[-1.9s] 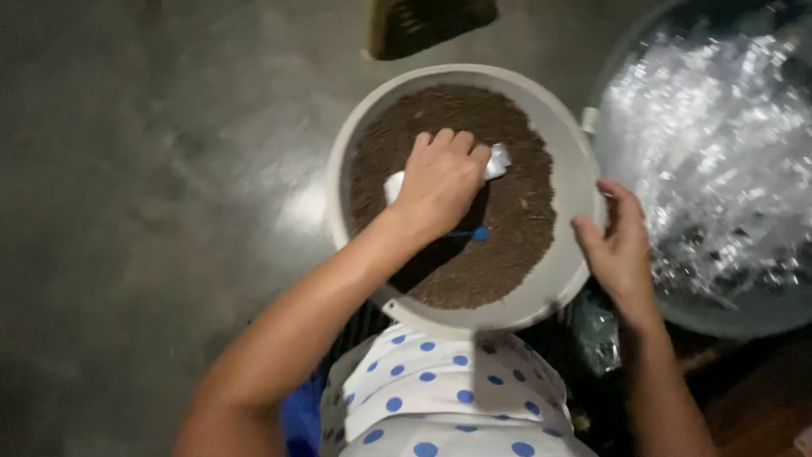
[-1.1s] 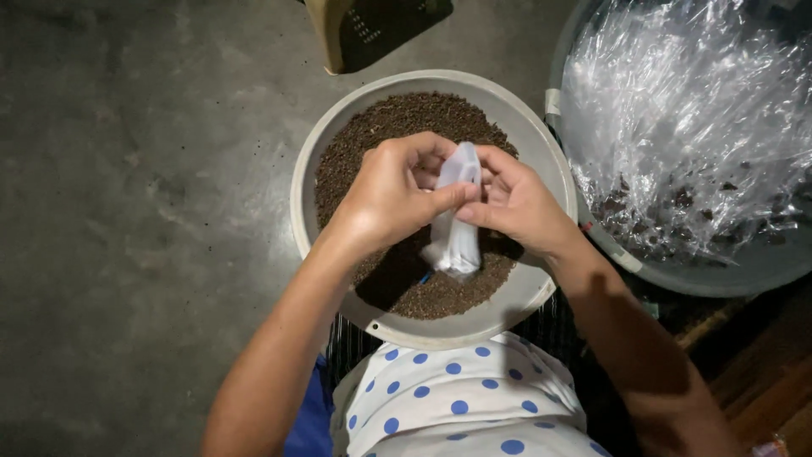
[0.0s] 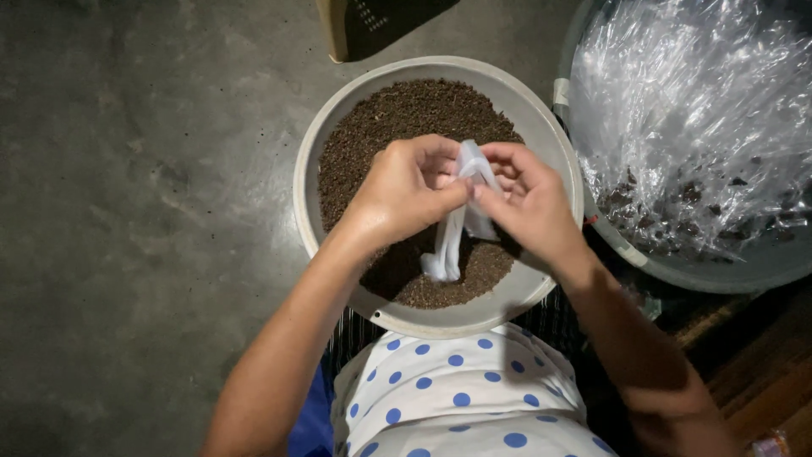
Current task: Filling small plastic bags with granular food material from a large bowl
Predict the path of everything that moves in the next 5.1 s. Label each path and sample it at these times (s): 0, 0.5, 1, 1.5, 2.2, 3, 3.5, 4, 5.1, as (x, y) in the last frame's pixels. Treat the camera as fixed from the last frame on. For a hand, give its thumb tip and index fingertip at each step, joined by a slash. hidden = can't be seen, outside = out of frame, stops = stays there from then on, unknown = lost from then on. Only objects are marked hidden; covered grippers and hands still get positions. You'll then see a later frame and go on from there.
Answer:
stack of narrow plastic bags: (464, 190) (474, 167) (456, 174) (452, 169) (441, 220) (478, 204) (434, 137) (435, 169) (443, 164)
small blue plastic spoon: (442, 254) (442, 254) (442, 254) (442, 254) (442, 254) (442, 254) (442, 254) (442, 254) (555, 215)
left hand: (484, 189)/(474, 161) (462, 190)/(479, 156) (447, 150)/(463, 138) (413, 137)/(426, 127) (441, 81)/(460, 143) (472, 78)/(419, 158) (460, 158)/(416, 121) (457, 191)/(422, 158) (482, 221)/(481, 215)
right hand: (471, 188)/(481, 146) (489, 182)/(486, 158) (506, 174)/(493, 139) (523, 165)/(528, 137) (435, 147)/(442, 134) (548, 70)/(557, 65) (486, 158)/(488, 141) (493, 171)/(471, 143) (545, 222)/(540, 213)

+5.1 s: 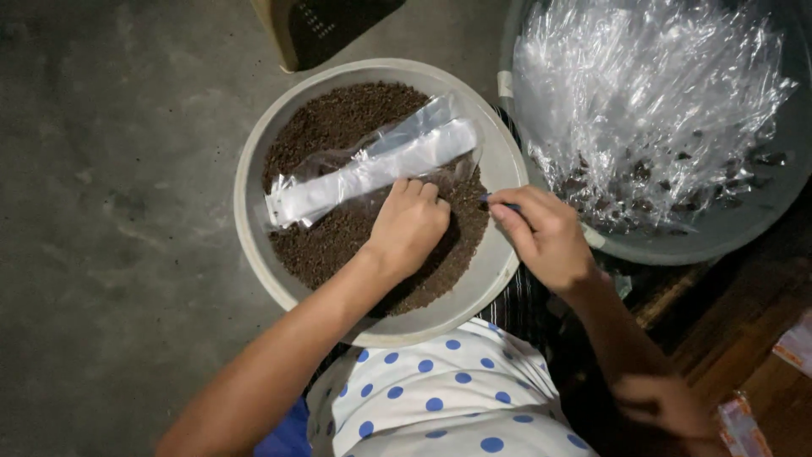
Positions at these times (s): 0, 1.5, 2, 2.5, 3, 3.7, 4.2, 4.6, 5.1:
small blue plastic spoon: (500, 203) (432, 186) (489, 139) hidden hidden (550, 187) (599, 172) (612, 169) (638, 166)
small clear plastic bag: (454, 175) (468, 205) (465, 224) (437, 183) (420, 204) (456, 211) (557, 172) (601, 155) hidden
left hand: (438, 216)/(436, 210) (478, 227)/(429, 201) (471, 244)/(452, 225) (476, 144)/(451, 136) (409, 130)/(418, 122) (455, 192)/(449, 180) (392, 47)/(401, 42) (429, 243)/(436, 226) (475, 231)/(480, 222)
right hand: (493, 211)/(488, 203) (463, 183)/(469, 186) (499, 128)/(488, 153) (436, 210)/(426, 160) (463, 251)/(430, 255) (476, 214)/(474, 233) (512, 205)/(508, 210) (589, 179)/(606, 166) (600, 155)/(602, 147)

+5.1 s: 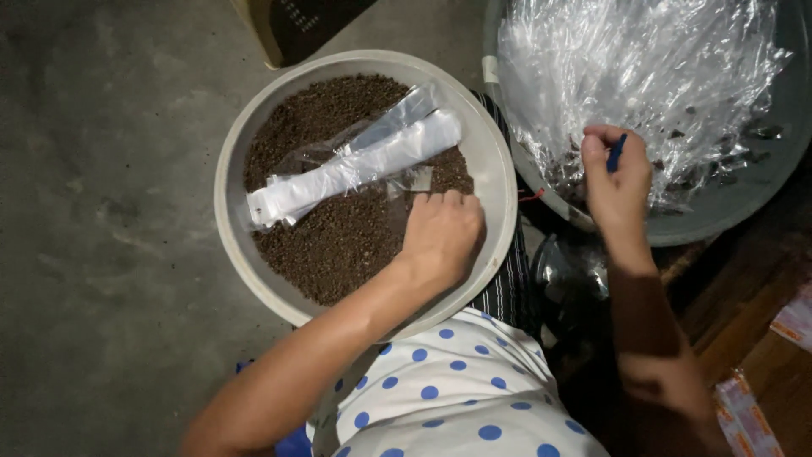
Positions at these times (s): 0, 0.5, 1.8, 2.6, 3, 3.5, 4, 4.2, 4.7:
small blue plastic spoon: (615, 152) (460, 225) hidden hidden (446, 163) (555, 98) (533, 151) (526, 168) (511, 203)
small clear plastic bag: hidden (438, 251) (419, 214) (463, 177) (360, 241) (454, 184) (489, 139) (443, 142) (464, 198)
left hand: (463, 224)/(466, 215) (433, 255)/(438, 242) (405, 247)/(400, 220) (467, 171)/(465, 154) (417, 192)/(367, 178) (466, 187)/(438, 153) (460, 165)/(460, 183) (367, 122)/(383, 116) (452, 159)/(442, 121)
right hand: (585, 141)/(587, 133) (449, 259)/(434, 206) (482, 160)/(472, 151) (433, 176)/(439, 189) (432, 186)/(440, 186) (558, 77)/(525, 91) (547, 86)/(540, 87) (502, 147)/(491, 150) (452, 203)/(452, 191)

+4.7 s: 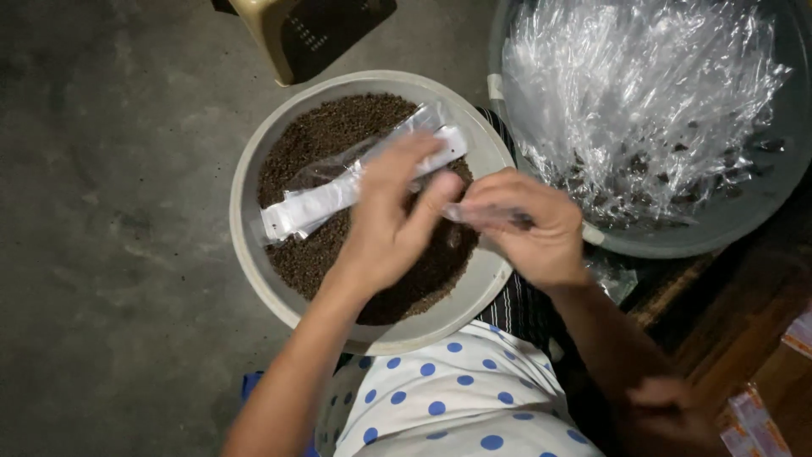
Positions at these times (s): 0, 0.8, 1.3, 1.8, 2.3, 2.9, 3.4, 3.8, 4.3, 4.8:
small blue plastic spoon: (518, 220) (489, 164) (502, 210) (617, 158) (563, 160) (474, 163) (528, 159) (582, 155) (487, 162) (512, 179)
small clear plastic bag: (472, 215) (444, 181) (457, 223) (594, 147) hidden hidden hidden hidden hidden hidden
small clear plastic bag: hidden hidden hidden hidden (478, 174) (435, 243) (402, 178) (470, 158) (451, 197) (460, 200)
left hand: (460, 178)/(450, 141) (428, 180)/(441, 176) (464, 236)/(450, 211) (438, 187)/(445, 184) (470, 185)/(478, 171) (452, 250)/(426, 240) (448, 148)/(382, 125) (409, 165)/(414, 174) (438, 185)/(449, 195) (460, 217)/(459, 190)
right hand: (460, 219)/(460, 208) (450, 171)/(461, 169) (466, 211)/(463, 191) (601, 158)/(610, 147) (439, 199)/(428, 172) (464, 150)/(454, 167) (412, 231)/(409, 220) (528, 139)/(523, 149) (452, 161)/(464, 162) (470, 184)/(484, 195)

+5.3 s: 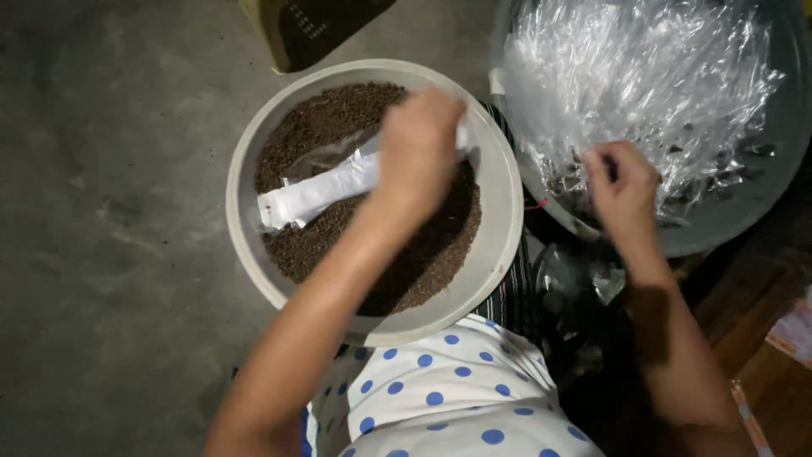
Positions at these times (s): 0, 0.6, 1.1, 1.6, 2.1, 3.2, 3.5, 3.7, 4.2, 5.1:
small blue plastic spoon: (609, 165) (530, 175) (453, 184) (504, 179) (579, 171) hidden hidden hidden hidden hidden
small clear plastic bag: hidden (451, 168) (418, 237) (437, 181) (465, 166) (472, 192) (502, 167) (607, 146) hidden hidden
left hand: (452, 124)/(454, 119) (469, 169)/(473, 150) (440, 235)/(416, 222) (468, 136)/(425, 115) (411, 175)/(417, 176) (474, 184)/(464, 169) (412, 59)/(404, 61) (454, 171)/(459, 164) (474, 170)/(481, 151) (464, 183)/(431, 152)
right hand: (585, 161)/(584, 160) (443, 184)/(431, 161) (446, 168)/(441, 184) (428, 223)/(417, 171) (532, 156)/(519, 164) (474, 179)/(472, 161) (537, 187)/(531, 192) (606, 158)/(613, 153) (443, 179)/(436, 165) (491, 152)/(467, 141)

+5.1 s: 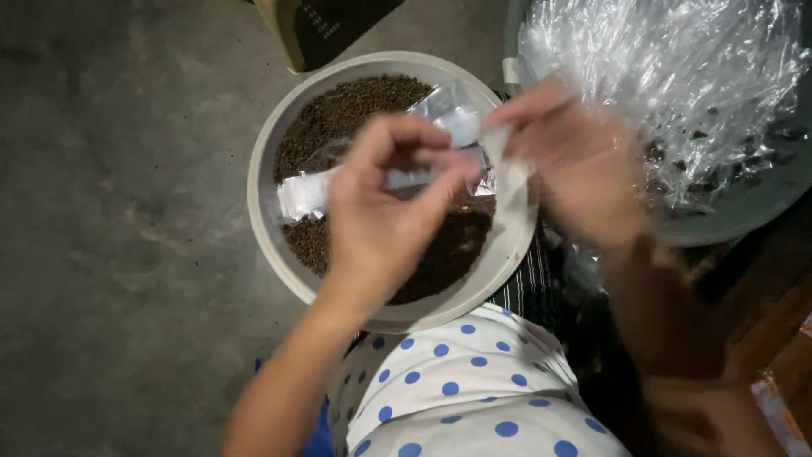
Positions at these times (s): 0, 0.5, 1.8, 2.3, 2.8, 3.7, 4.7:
small blue plastic spoon: hidden (655, 93) (505, 196) hidden hidden hidden (487, 159)
small clear plastic bag: (476, 159) (523, 148) (449, 158) (636, 131) hidden hidden hidden
small clear plastic bag: hidden hidden hidden (467, 160) (472, 166) (441, 186) (456, 187)
left hand: (475, 172)/(442, 143) (448, 173)/(458, 191) (423, 86)/(423, 94) (482, 192)/(482, 192) (495, 166)/(479, 156) (496, 114)/(430, 81) (443, 193)/(451, 197)
right hand: (502, 142)/(478, 131) (596, 84)/(588, 101) (473, 188)/(472, 190) (637, 137)/(631, 139) (452, 176)/(440, 188) (435, 209)/(434, 200) (463, 152)/(465, 157)

